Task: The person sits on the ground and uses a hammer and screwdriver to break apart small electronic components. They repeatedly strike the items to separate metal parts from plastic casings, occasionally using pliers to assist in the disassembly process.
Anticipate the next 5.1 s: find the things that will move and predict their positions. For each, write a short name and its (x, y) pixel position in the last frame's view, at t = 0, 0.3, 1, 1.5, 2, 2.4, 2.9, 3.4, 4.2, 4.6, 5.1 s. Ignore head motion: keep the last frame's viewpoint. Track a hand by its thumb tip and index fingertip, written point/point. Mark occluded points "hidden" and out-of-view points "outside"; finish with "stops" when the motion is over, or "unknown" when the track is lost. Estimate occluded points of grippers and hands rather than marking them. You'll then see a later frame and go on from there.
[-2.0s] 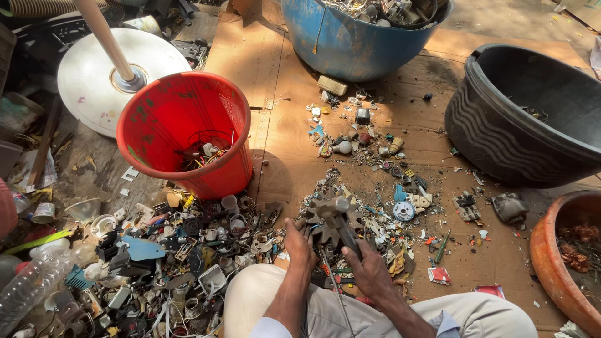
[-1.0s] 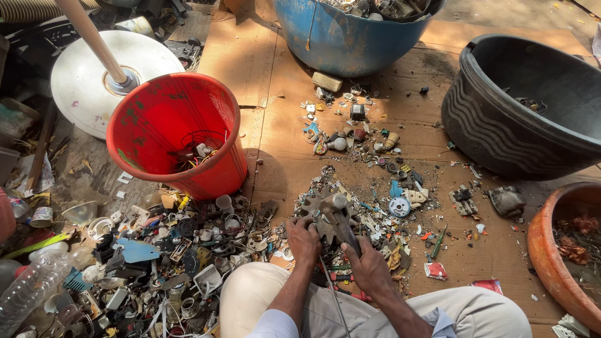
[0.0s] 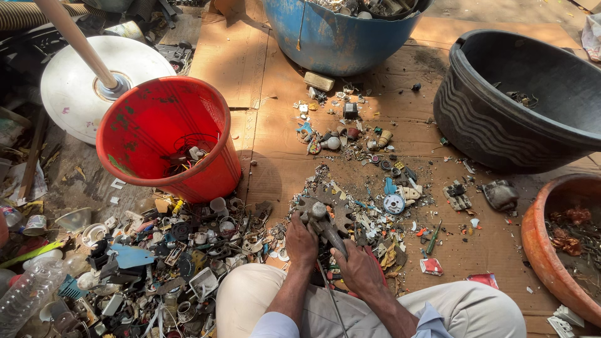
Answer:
small dark electronic component: (305, 218) (306, 219) (308, 219) (307, 221) (306, 218) (306, 216) (306, 223) (324, 240) (319, 244) (313, 250) (284, 227)
left hand: (309, 225)/(299, 213) (310, 225)/(301, 215) (311, 226)/(301, 216) (311, 228)/(302, 217) (309, 227)/(301, 217) (308, 226)/(300, 218) (308, 228)/(300, 219) (323, 241)/(316, 231) (321, 247)/(312, 239) (312, 249)/(308, 243) (289, 228)/(289, 222)
right hand: (334, 251)/(343, 249) (334, 250)/(344, 248) (337, 251)/(347, 245) (334, 252)/(345, 249) (334, 249)/(344, 248) (335, 247)/(342, 250) (337, 242)/(340, 254) (341, 234)/(331, 230) (328, 244)/(321, 243) (324, 253)/(316, 248) (315, 235)/(307, 223)

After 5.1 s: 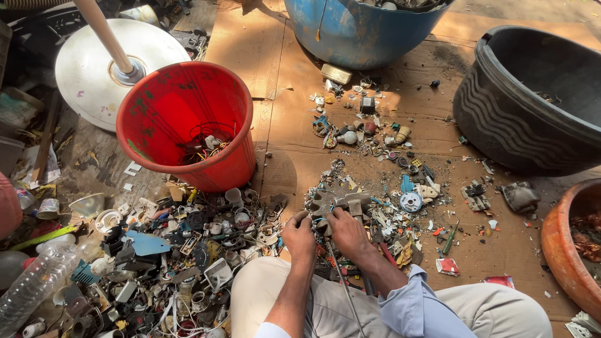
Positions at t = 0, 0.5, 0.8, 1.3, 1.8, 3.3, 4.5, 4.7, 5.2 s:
metal hammer: (359, 220) (359, 220) (359, 220) (359, 220) (359, 220) (359, 220) (359, 220) (355, 232) (358, 226)
small dark electronic component: (302, 217) (303, 217) (323, 221) (368, 267) (380, 271) (375, 263) (349, 254) (326, 231) (320, 223)
left hand: (308, 218)/(307, 212) (307, 217)/(308, 211) (323, 221)/(325, 216) (364, 260)/(367, 255) (331, 242)/(331, 235) (212, 232)/(211, 222) (344, 251)/(348, 245) (320, 222)/(321, 217) (316, 215)/(317, 213)
right hand: (334, 226)/(326, 215) (338, 217)/(335, 215) (358, 245)/(353, 248) (368, 257)/(362, 259) (399, 254)/(384, 255) (382, 257)/(380, 249) (358, 251)/(350, 248) (363, 244)/(368, 235) (357, 238)/(359, 246)

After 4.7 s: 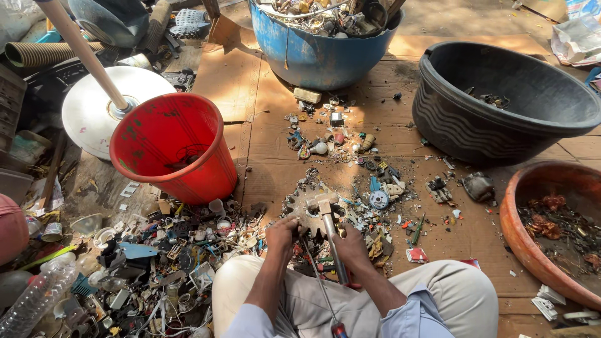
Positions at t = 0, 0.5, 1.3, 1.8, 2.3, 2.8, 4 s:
metal hammer: (331, 228) (331, 221) (319, 222) (322, 219) (318, 221) (324, 219) (331, 230)
small dark electronic component: (301, 227) (300, 224) (300, 221) (303, 221) (303, 220) (305, 218) (324, 249)
left hand: (295, 219)/(297, 215) (296, 216)/(297, 216) (297, 219)/(299, 218) (299, 217)/(298, 217) (298, 217)/(298, 218) (301, 215)/(298, 217) (320, 247)/(324, 243)
right hand: (333, 235)/(339, 228) (327, 230)/(331, 238) (322, 237)/(330, 221) (325, 236)/(333, 218) (325, 239)/(332, 222) (327, 237)/(336, 220) (325, 248)/(326, 251)

